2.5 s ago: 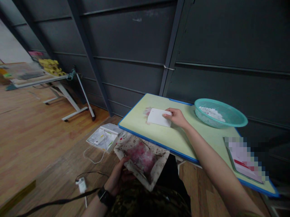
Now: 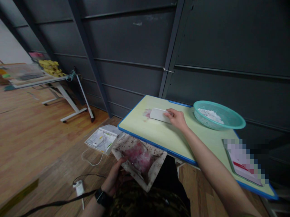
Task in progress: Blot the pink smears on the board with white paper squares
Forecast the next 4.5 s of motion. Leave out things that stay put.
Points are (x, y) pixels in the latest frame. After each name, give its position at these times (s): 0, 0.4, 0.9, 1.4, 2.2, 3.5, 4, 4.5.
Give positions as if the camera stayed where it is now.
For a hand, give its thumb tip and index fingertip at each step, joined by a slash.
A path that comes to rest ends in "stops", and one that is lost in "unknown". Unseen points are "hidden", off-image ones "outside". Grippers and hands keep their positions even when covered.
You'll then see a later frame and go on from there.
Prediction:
white square scraper card: (160, 115) (160, 116) (156, 118) (161, 118) (159, 119) (159, 121) (153, 127) (152, 120)
right hand: (166, 114)/(164, 113) (164, 114)/(163, 114) (161, 116)/(160, 116) (165, 115)/(165, 115) (164, 116)/(163, 115) (162, 119)/(163, 119) (156, 123)/(158, 124) (157, 118)/(157, 118)

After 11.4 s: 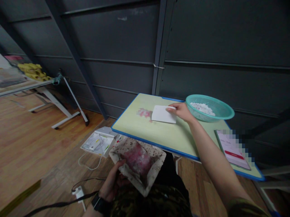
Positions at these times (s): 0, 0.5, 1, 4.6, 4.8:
white square scraper card: (164, 115) (164, 114) (164, 114) (154, 114) (156, 115)
right hand: (168, 109)/(168, 111) (166, 110)/(167, 111) (167, 110)/(167, 111) (158, 111)/(156, 111) (159, 112)/(157, 111)

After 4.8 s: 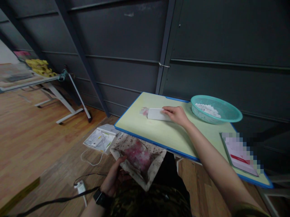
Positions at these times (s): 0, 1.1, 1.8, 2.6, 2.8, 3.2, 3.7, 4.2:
white square scraper card: (159, 115) (160, 118) (154, 115) (158, 113) (159, 113) (161, 115) (162, 118) (146, 132)
right hand: (163, 111)/(161, 111) (164, 115)/(166, 116) (161, 111)/(160, 112) (163, 111)/(161, 111) (164, 110)/(162, 110) (165, 111)/(164, 113) (166, 114)/(168, 116) (150, 127)/(151, 128)

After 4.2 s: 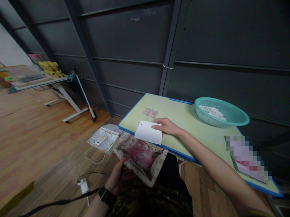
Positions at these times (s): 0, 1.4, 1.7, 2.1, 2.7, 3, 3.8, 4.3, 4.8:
white square scraper card: (149, 132) (167, 112) (168, 113) (168, 112) (171, 114) (168, 117) (167, 116) (166, 117) (165, 120)
right hand: (153, 128)/(154, 129) (172, 109)/(170, 108) (173, 109)/(171, 109) (172, 109)/(170, 108) (174, 110)/(173, 111) (173, 112)/(172, 114) (171, 112)/(171, 114) (169, 113)/(171, 115) (169, 116)/(172, 118)

